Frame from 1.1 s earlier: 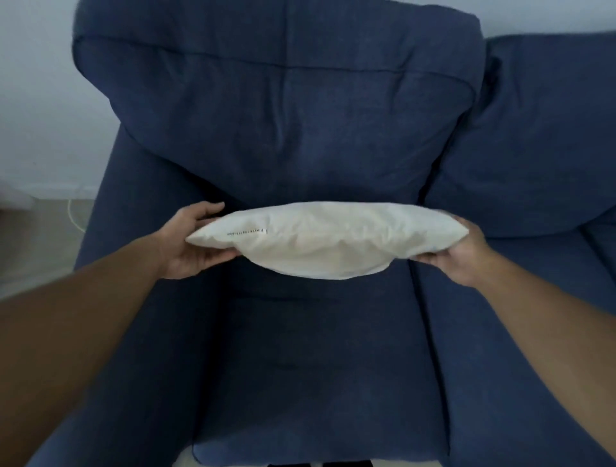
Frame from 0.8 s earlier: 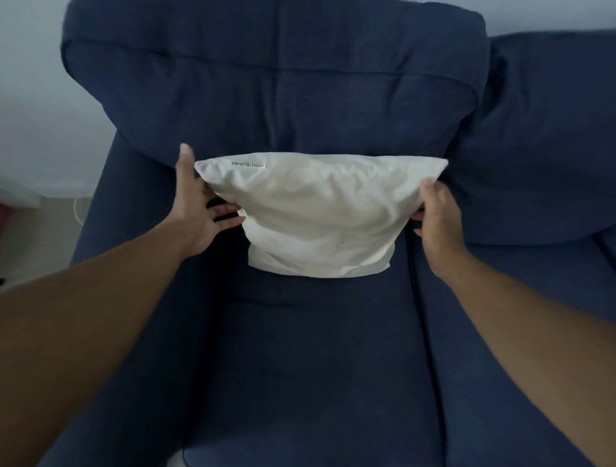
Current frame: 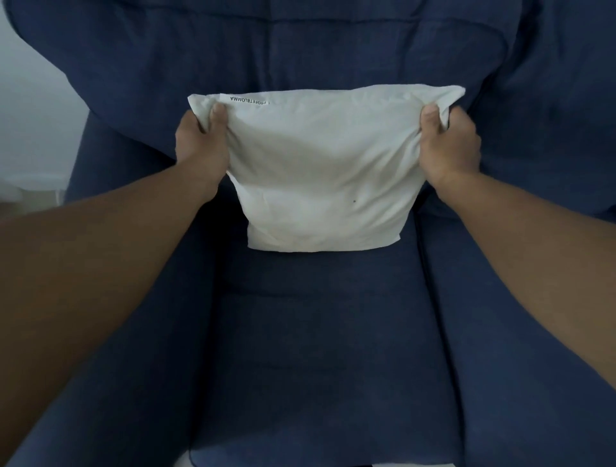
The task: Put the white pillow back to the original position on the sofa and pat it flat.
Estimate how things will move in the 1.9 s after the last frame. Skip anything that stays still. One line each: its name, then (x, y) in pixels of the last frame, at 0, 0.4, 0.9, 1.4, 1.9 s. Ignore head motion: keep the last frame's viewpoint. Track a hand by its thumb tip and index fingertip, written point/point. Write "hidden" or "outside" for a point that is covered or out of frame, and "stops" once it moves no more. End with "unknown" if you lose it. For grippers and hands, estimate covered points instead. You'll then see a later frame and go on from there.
left hand: (218, 98)/(220, 112) (276, 164)/(243, 130) (324, 151)/(318, 99) (272, 150)/(231, 112) (234, 107)/(233, 121)
right hand: (434, 103)/(428, 119) (389, 155)/(400, 125) (357, 150)/(366, 107) (406, 167)/(454, 132) (428, 117)/(422, 126)

